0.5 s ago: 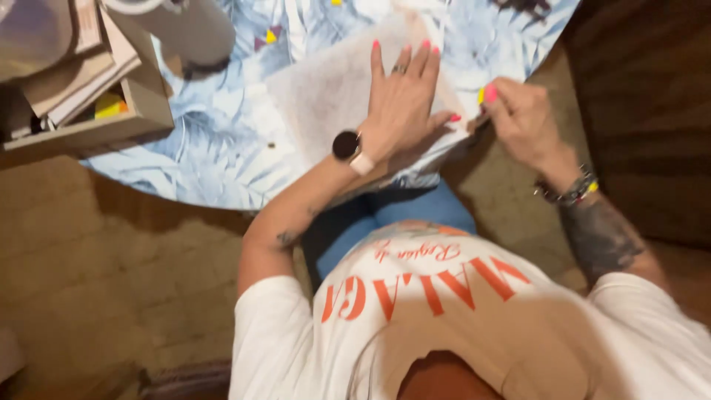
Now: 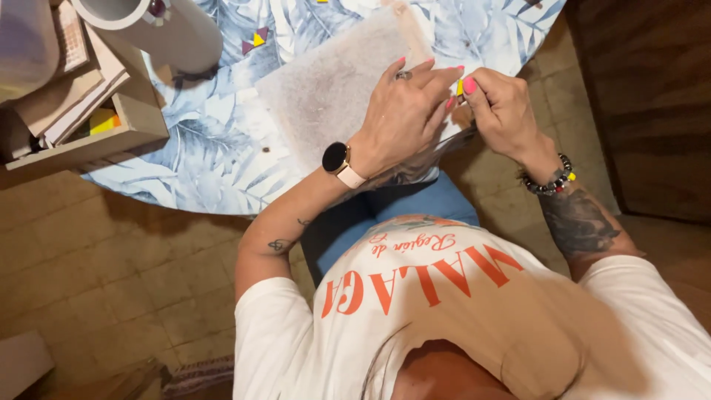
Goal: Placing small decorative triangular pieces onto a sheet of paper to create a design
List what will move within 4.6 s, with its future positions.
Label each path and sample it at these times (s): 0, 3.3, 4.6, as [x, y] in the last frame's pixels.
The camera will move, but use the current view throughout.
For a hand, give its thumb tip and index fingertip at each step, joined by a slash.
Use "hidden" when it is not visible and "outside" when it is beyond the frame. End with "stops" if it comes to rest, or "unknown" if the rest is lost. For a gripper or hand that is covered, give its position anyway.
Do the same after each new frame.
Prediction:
small yellow triangular piece: [460, 87] hidden [469, 99]
left hand: [449, 101]/[459, 71] [446, 124]/[402, 44] [458, 112]/[471, 85]

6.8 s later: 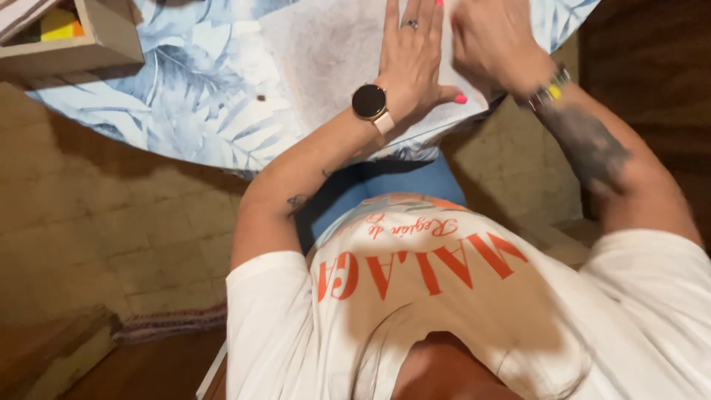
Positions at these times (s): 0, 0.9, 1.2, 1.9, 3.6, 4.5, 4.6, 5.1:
small yellow triangular piece: hidden hidden [509, 79] [506, 83] hidden [528, 77] [504, 62] [439, 76]
left hand: [465, 100]/outside [476, 100]/[461, 5] [488, 90]/[514, 55] [494, 87]/[505, 71] [470, 104]/[439, 9] [475, 79]/[450, 14] [462, 68]/[455, 16] [373, 86]/[387, 73]

